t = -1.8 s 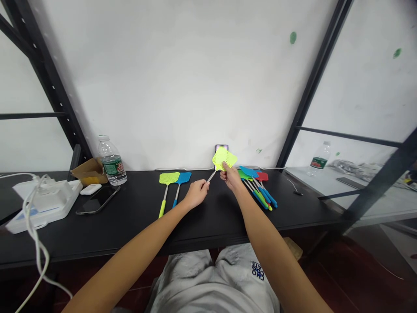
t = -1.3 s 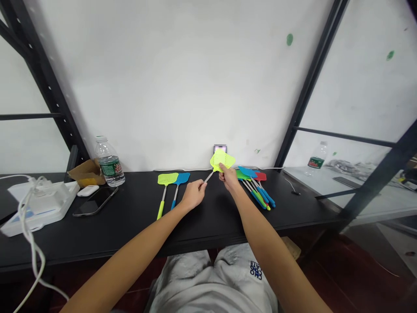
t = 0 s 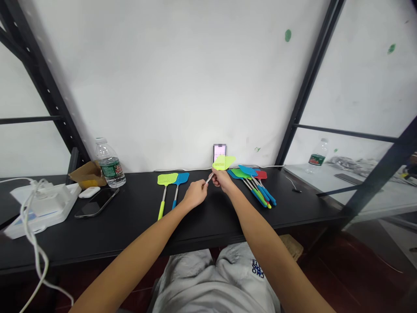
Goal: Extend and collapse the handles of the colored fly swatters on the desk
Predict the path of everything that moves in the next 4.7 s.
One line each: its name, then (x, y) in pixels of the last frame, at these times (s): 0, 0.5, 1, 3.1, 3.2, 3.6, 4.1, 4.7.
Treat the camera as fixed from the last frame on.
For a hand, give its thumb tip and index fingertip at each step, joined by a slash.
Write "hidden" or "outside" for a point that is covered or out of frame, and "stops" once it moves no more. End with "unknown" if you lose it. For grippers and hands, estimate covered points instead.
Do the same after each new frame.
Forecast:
lime green fly swatter: (219, 166) (227, 166) (214, 164) (221, 164) (222, 165) (219, 165) stops
left hand: (207, 185)/(207, 191) (208, 186)/(207, 193) (203, 178)/(200, 185) (208, 183)/(206, 193) stops
right hand: (212, 168)/(212, 176) (223, 166)/(223, 172) (214, 171)/(212, 180) (223, 161)/(225, 167) (222, 162)/(223, 168) (218, 164)/(220, 169) (217, 165)/(219, 172) (211, 170)/(215, 174)

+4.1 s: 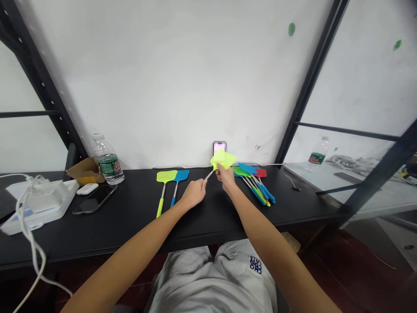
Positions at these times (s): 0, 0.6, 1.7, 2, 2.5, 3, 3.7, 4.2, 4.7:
lime green fly swatter: (219, 163) (218, 163) (227, 160) (229, 162) (221, 164) (213, 161) (219, 161) (219, 161) (240, 155)
right hand: (216, 163)/(218, 169) (210, 167)/(214, 172) (224, 161)/(223, 167) (226, 160)/(223, 166) (216, 165)/(213, 171) (206, 168)/(204, 175) (212, 164)/(212, 173) (211, 165)/(211, 173) (236, 159)/(236, 167)

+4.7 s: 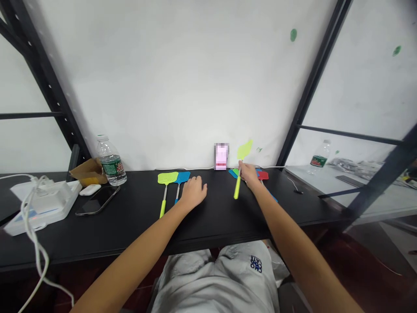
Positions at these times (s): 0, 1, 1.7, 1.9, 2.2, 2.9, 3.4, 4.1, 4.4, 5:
lime green fly swatter: (242, 157) (252, 172) stops
blue fly swatter head: (183, 177) (185, 176) (186, 175) (188, 169) (198, 167) (206, 167) (209, 171) (213, 174) (212, 172) (214, 177)
blue fly swatter handle: (176, 202) hidden (175, 218) (176, 218) (178, 219) (176, 213) hidden hidden hidden hidden
left hand: (206, 185)/(202, 185) (192, 187)/(183, 186) (185, 188)/(183, 187) (186, 185)/(184, 187) (195, 180)/(193, 186) (200, 181)/(198, 189) (205, 187)/(203, 193) (207, 187)/(205, 196) (205, 185)/(203, 195) (207, 189)/(204, 198)
right hand: (238, 161)/(238, 169) (255, 171)/(259, 172) (196, 180)/(199, 184) (195, 179)/(199, 185) (197, 178)/(202, 186) (211, 172)/(214, 165) (213, 175)/(215, 165) (220, 170)/(219, 168) (218, 169)/(217, 171) (221, 173)/(220, 179)

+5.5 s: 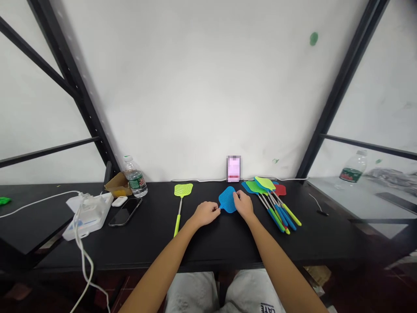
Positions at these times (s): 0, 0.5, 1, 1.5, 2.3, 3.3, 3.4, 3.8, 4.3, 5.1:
right hand: (234, 192)/(234, 197) (232, 193)/(233, 196) (237, 193)/(234, 196) (239, 191)/(237, 194) (239, 191)/(236, 195) (237, 191)/(238, 200) (237, 191)/(238, 200) (241, 189)/(239, 195) (247, 189)/(242, 192) (244, 189)/(242, 197)

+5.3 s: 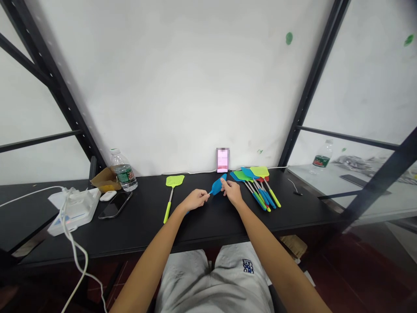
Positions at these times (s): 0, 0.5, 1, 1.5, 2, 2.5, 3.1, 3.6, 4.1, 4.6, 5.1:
blue fly swatter head: (218, 184) (219, 186) (214, 176) (220, 183) (220, 184) (215, 178) (220, 184) stops
left hand: (212, 195)/(207, 201) (212, 195)/(207, 202) (206, 188)/(202, 195) (211, 194)/(206, 201) (211, 194)/(206, 201) (208, 189)/(203, 196) (211, 194)/(207, 201) stops
right hand: (222, 179)/(222, 188) (225, 182)/(223, 191) (221, 182)/(224, 186) (227, 179)/(222, 185) (223, 182)/(224, 184) (219, 183)/(222, 185) (226, 178)/(223, 184) (226, 183)/(225, 182) (227, 185)/(226, 183) (231, 179)/(226, 180) (228, 185)/(226, 181)

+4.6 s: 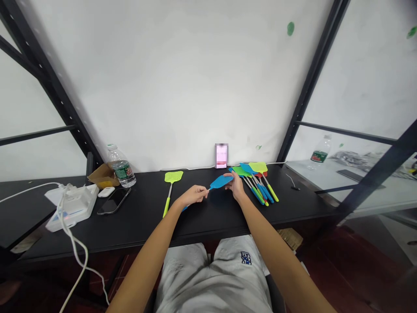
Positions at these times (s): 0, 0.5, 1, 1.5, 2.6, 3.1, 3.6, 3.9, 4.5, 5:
blue fly swatter handle: (186, 207) (186, 207) (186, 207) (186, 207) (186, 207) (187, 207) (193, 204) (199, 198) (200, 191) (195, 184)
metal telescopic swatter rod: (208, 190) (208, 190) (208, 190) (208, 190) (209, 190) (207, 193) (216, 188) (219, 187) (225, 183) (224, 179)
left hand: (211, 191)/(206, 198) (211, 191)/(206, 198) (211, 191)/(206, 198) (211, 191)/(206, 198) (210, 194)/(206, 199) (211, 197)/(206, 200) (212, 194)/(208, 201) (212, 193)/(208, 201) (210, 188)/(204, 196) (197, 186)/(195, 188)
right hand: (230, 174)/(225, 176) (227, 181)/(225, 177) (228, 180)/(226, 177) (227, 179)/(225, 176) (216, 185)/(216, 187) (209, 189)/(214, 197) (226, 175)/(228, 186) (232, 173)/(234, 184) (246, 172)/(242, 180) (246, 172)/(239, 178)

